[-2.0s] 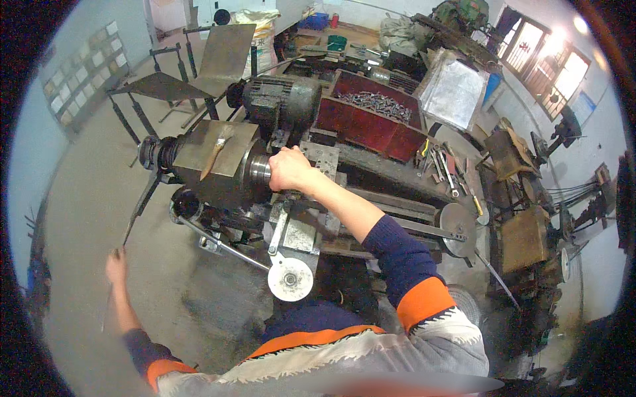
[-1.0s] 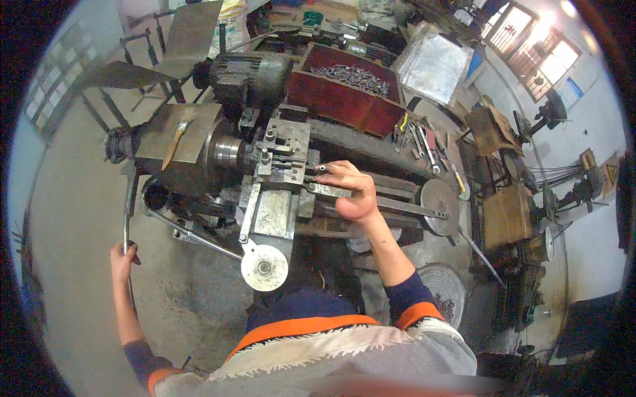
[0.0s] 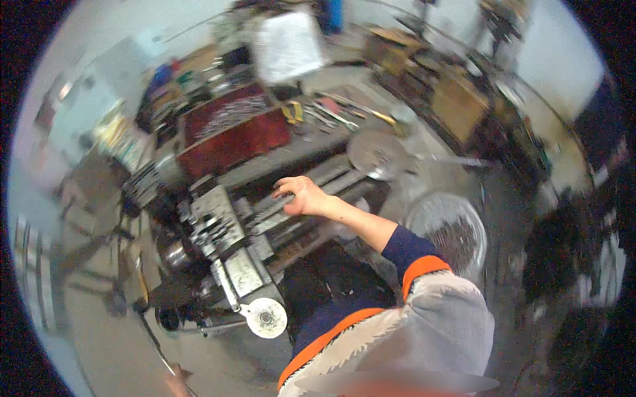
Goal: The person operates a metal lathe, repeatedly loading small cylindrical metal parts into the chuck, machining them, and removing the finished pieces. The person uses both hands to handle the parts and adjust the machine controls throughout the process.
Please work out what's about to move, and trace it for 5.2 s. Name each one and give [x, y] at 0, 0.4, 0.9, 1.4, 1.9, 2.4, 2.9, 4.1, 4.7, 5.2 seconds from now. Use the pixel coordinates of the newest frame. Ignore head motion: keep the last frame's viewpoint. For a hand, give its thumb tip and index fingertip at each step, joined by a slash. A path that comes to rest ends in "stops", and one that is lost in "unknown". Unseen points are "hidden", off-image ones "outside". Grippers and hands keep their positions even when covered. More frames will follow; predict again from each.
long curved steel clamping lever: [159, 352] hidden hidden hidden [158, 375] [158, 375] [176, 378] hidden hidden hidden
small cylindrical metal part: hidden hidden hidden [398, 213] [277, 245] [209, 247] [203, 233] hidden hidden hidden
left hand: [173, 358]/[175, 360] [183, 354]/[180, 357] [180, 358]/[176, 362] [168, 329]/[159, 324] [271, 252]/[276, 258] [204, 296]/[199, 287] [199, 391]/[190, 390] [150, 376]/[148, 380] unknown
right hand: [295, 200]/[284, 188] [445, 215]/[447, 211] [443, 231]/[447, 228] [409, 220]/[402, 212] [302, 259]/[279, 254] [230, 256]/[220, 256] [212, 237]/[208, 236] [385, 227]/[379, 217] [429, 289]/[426, 278] [448, 260]/[450, 245]

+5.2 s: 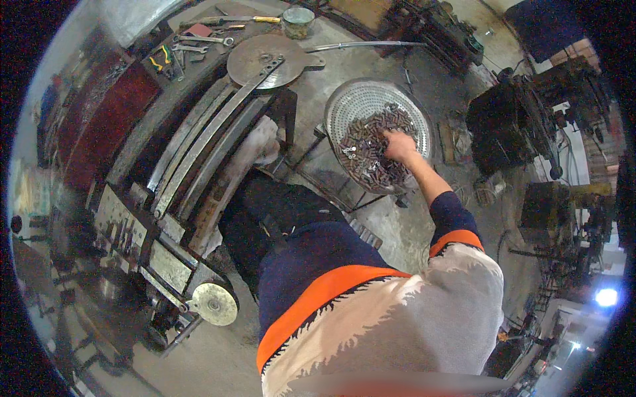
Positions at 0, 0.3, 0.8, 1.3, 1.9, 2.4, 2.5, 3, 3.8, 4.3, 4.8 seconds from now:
steel feed lever with white disc: [181, 335] [181, 335] [181, 335] [181, 335] [181, 335] [181, 335] [181, 335] [183, 335] [190, 328] [191, 326] [208, 341]
steel feed lever with grey disc: [368, 44] [368, 44] [368, 44] [368, 44] [368, 44] [368, 44] [368, 44] [364, 45] [360, 81] [359, 86] [362, 54]
lathe tool carriage: [134, 238] [134, 238] [134, 238] [134, 238] [134, 238] [134, 238] [134, 238] [145, 220] [140, 233] [140, 231] [150, 226]
right hand: [386, 154]/[382, 137] [363, 178]/[351, 169] [366, 136]/[364, 121] [357, 134]/[355, 127] [360, 138]/[362, 135] [353, 109]/[347, 101] [347, 90]/[342, 80] [365, 48]/[367, 43] [372, 84]/[377, 78] [368, 87]/[375, 81] [364, 53]/[371, 50]

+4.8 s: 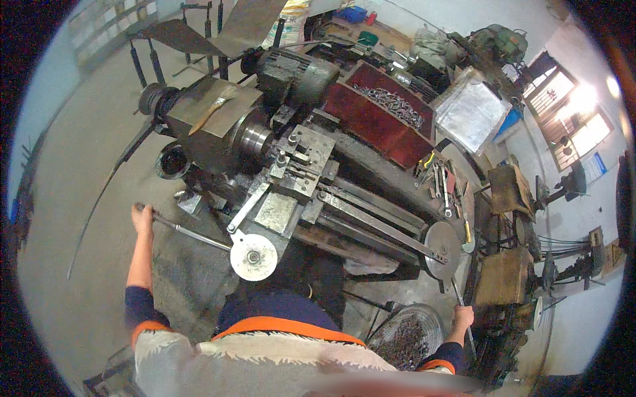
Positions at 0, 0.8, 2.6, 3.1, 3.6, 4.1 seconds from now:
steel feed lever with white disc: [189, 232] [185, 244] [154, 260] stops
steel feed lever with grey disc: [463, 310] [444, 316] [462, 314] stops
lathe tool carriage: [295, 175] [290, 177] [266, 168] stops
left hand: [150, 203]/[144, 200] [141, 227]/[134, 225] [188, 200]/[182, 197] [187, 204]/[184, 197] [97, 192]/[91, 188] [108, 209]/[103, 214]
right hand: [460, 309]/[464, 312] [442, 326]/[446, 329] [442, 311]/[454, 304] [443, 245]/[449, 236] [279, 148]/[281, 143] [276, 147]/[278, 143]

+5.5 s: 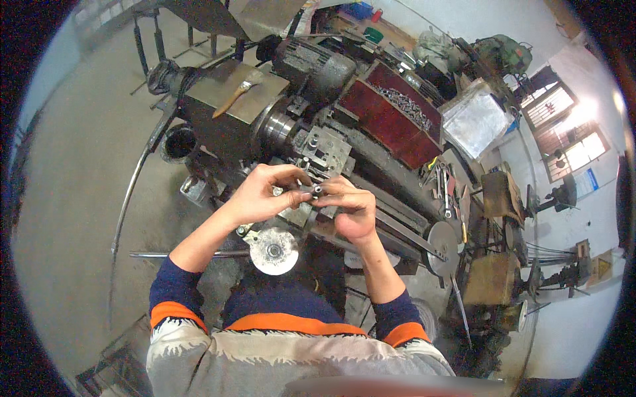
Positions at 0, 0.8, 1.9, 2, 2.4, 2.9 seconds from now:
small cylindrical metal part: [317, 190] [324, 190] [317, 190] [318, 191] [313, 191] [302, 139]
left hand: [308, 194]/[309, 184] [309, 189]/[314, 184] [303, 186]/[302, 187] [303, 188]/[301, 189] [293, 186]/[296, 185] [125, 209]/[119, 195]
right hand: [328, 221]/[317, 201] [326, 212]/[312, 200] [319, 212]/[304, 197] [319, 213]/[304, 198] [320, 209]/[305, 196] [302, 142]/[305, 138]

